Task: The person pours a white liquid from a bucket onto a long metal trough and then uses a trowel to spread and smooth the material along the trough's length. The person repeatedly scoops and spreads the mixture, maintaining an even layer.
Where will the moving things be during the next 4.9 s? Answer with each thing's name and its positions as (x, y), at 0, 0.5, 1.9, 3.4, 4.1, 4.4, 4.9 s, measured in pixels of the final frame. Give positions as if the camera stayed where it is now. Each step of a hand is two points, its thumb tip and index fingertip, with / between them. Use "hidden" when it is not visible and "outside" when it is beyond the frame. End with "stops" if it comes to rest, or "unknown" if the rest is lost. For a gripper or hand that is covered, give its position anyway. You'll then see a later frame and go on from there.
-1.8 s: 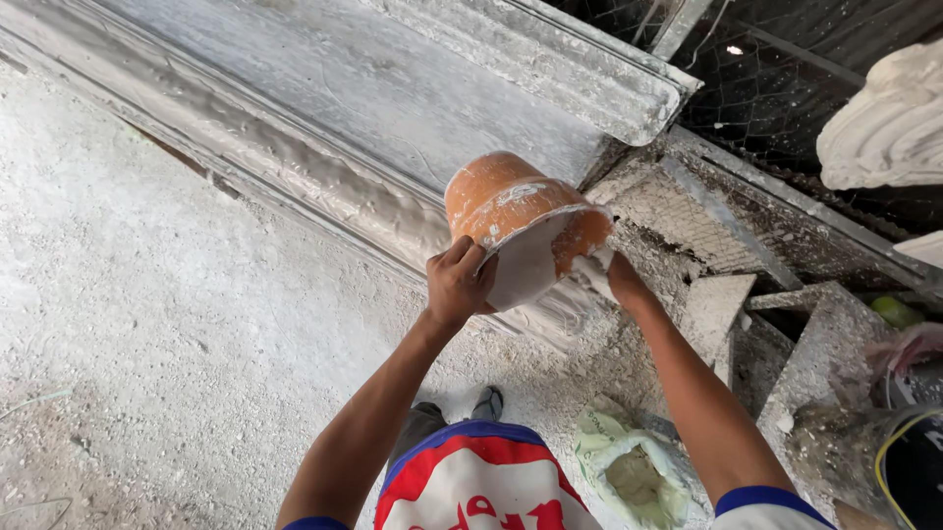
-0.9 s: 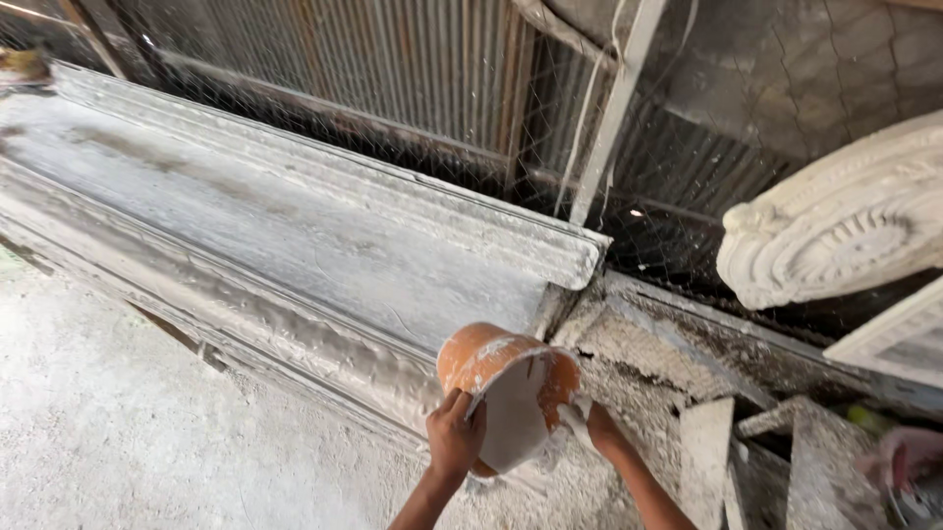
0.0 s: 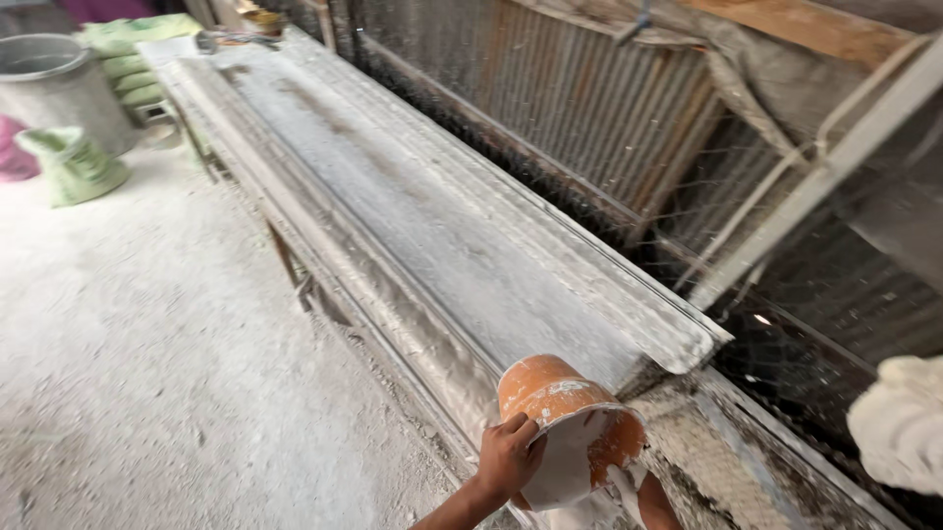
orange plastic bucket: (564, 430) (464, 347) (295, 141) (224, 76) (227, 74) (224, 80) (203, 50)
left hand: (543, 436)/(531, 440) (432, 354)/(420, 356) (260, 128)/(252, 121) (191, 58)/(180, 53) (193, 50)/(187, 49) stops
right hand: (603, 463)/(607, 481) (510, 381)/(518, 396) (335, 180)/(346, 187) (261, 110)/(264, 111) (267, 106)/(259, 111) (266, 112)/(262, 110) (235, 75)/(241, 82)

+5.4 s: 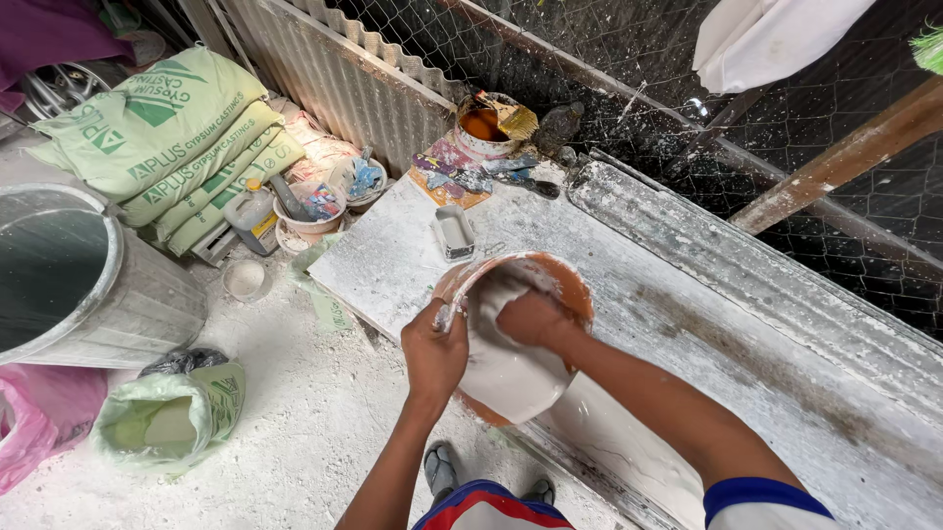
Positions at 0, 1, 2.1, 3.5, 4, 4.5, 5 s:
orange plastic bucket: (511, 336) (493, 294) (374, 274) (840, 461) outside (888, 493) (919, 526)
left hand: (460, 308)/(461, 293) (433, 301)/(435, 322) (303, 304)/(311, 339) (801, 436)/(792, 439) (934, 528)/outside (822, 470)/(814, 489) (846, 490)/(836, 509)
right hand: (514, 325)/(520, 327) (547, 316)/(539, 313) (497, 316)/(492, 330) (770, 449)/(758, 434) (793, 469)/(788, 466) outside outside

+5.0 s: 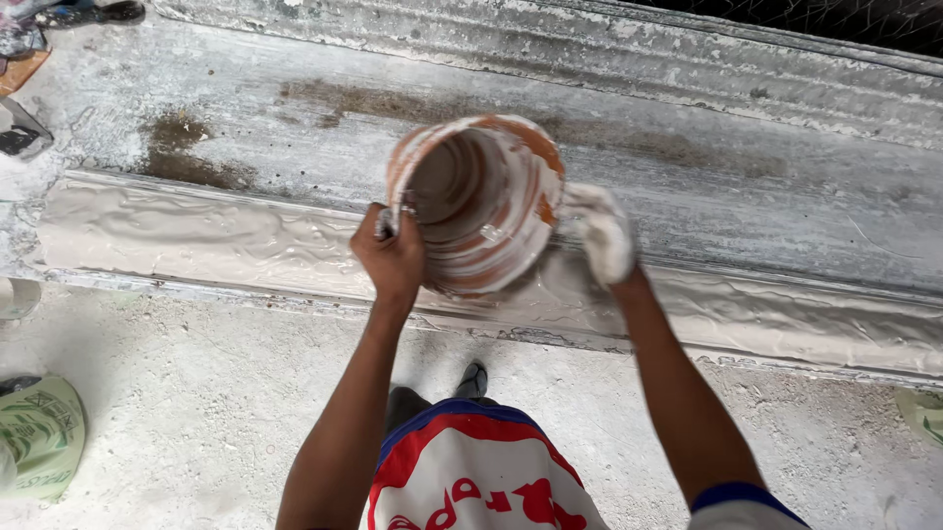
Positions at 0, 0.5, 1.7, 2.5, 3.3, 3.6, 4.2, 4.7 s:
orange plastic bucket: (474, 203) (519, 233) (524, 208) (530, 191) (368, 203) (291, 223) (267, 253) (433, 235)
left hand: (404, 208)/(402, 230) (454, 220)/(444, 239) (459, 210)/(449, 218) (525, 259)/(524, 253) (292, 273)/(302, 288) (202, 321)/(216, 339) (167, 355)/(194, 378) (357, 270)/(356, 285)
right hand: (622, 205)/(585, 200) (504, 247)/(501, 238) (525, 166)/(515, 152) (488, 244)/(486, 245) (583, 247)/(586, 257) (560, 255)/(564, 284) (439, 265)/(442, 277) (419, 178)/(391, 178)

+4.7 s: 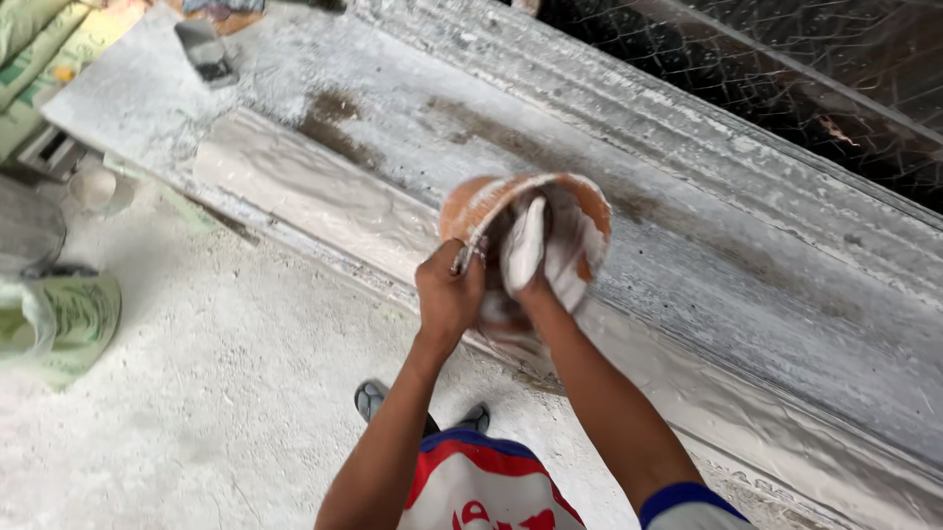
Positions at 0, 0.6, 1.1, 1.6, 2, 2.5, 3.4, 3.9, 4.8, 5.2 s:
orange plastic bucket: (525, 250) (588, 224) (582, 225) (396, 168) (113, 53) outside (37, 1) stops
flat blue-grey metal scraper plate: hidden hidden hidden hidden hidden outside outside outside (163, 143) (190, 127)
left hand: (472, 249)/(465, 261) (556, 235)/(552, 228) (534, 207)/(528, 209) (317, 179)/(330, 201) (88, 136)/(102, 142) (62, 62)/(80, 71) (238, 39)/(214, 38) (243, 28)/(245, 30) (232, 218)/(225, 193) (232, 189)/(234, 188)
right hand: (538, 197)/(509, 188) (587, 272)/(601, 218) (582, 278)/(545, 279) (586, 261)/(571, 286) (489, 223)/(477, 236) (376, 152)/(373, 161) (460, 203)/(448, 211) (430, 185)/(421, 195) (350, 176)/(346, 179) (339, 179)/(339, 185)

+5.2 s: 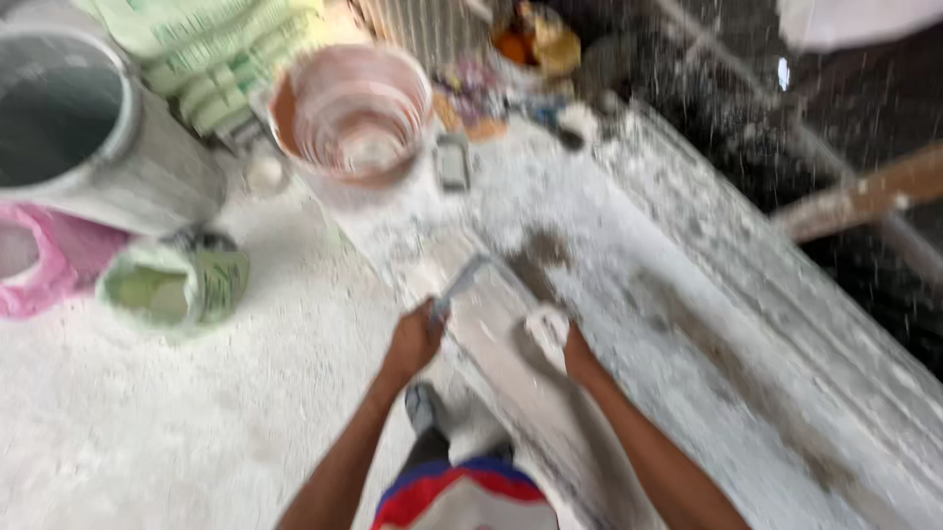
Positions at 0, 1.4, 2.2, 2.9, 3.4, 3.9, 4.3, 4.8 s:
flat blue-grey metal scraper plate: (460, 287) (413, 237) (422, 229) (419, 228) (427, 231) (431, 235) (437, 232) (443, 236)
left hand: (446, 320)/(446, 315) (416, 284)/(408, 265) (419, 275)/(413, 258) (419, 275)/(411, 256) (423, 277)/(420, 260) (428, 283)/(425, 262) stops
right hand: (532, 322)/(528, 326) (473, 275)/(474, 262) (451, 274)/(451, 259) (471, 254)/(471, 248) (465, 271)/(471, 259) (469, 260)/(469, 249) (477, 269)/(492, 261) (484, 245)/(491, 243)

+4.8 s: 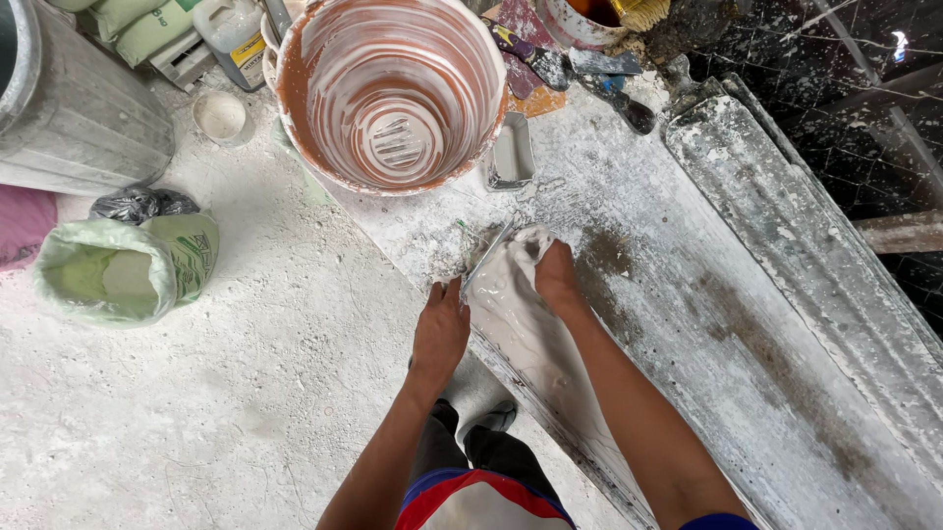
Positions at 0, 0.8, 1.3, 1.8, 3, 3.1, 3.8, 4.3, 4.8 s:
flat blue-grey metal scraper plate: (488, 259) (490, 264) (492, 266) (488, 265) (571, 352) (578, 361) (686, 487) outside outside
left hand: (466, 309)/(457, 278) (464, 309)/(454, 284) (465, 314)/(454, 290) (467, 314)/(452, 289) (548, 412)/(544, 395) (561, 427)/(557, 410) outside outside outside
right hand: (514, 247)/(521, 243) (499, 265)/(511, 228) (496, 271)/(520, 213) (491, 273)/(515, 215) (561, 380)/(607, 318) (584, 384)/(601, 352) (689, 488)/(695, 475) outside outside

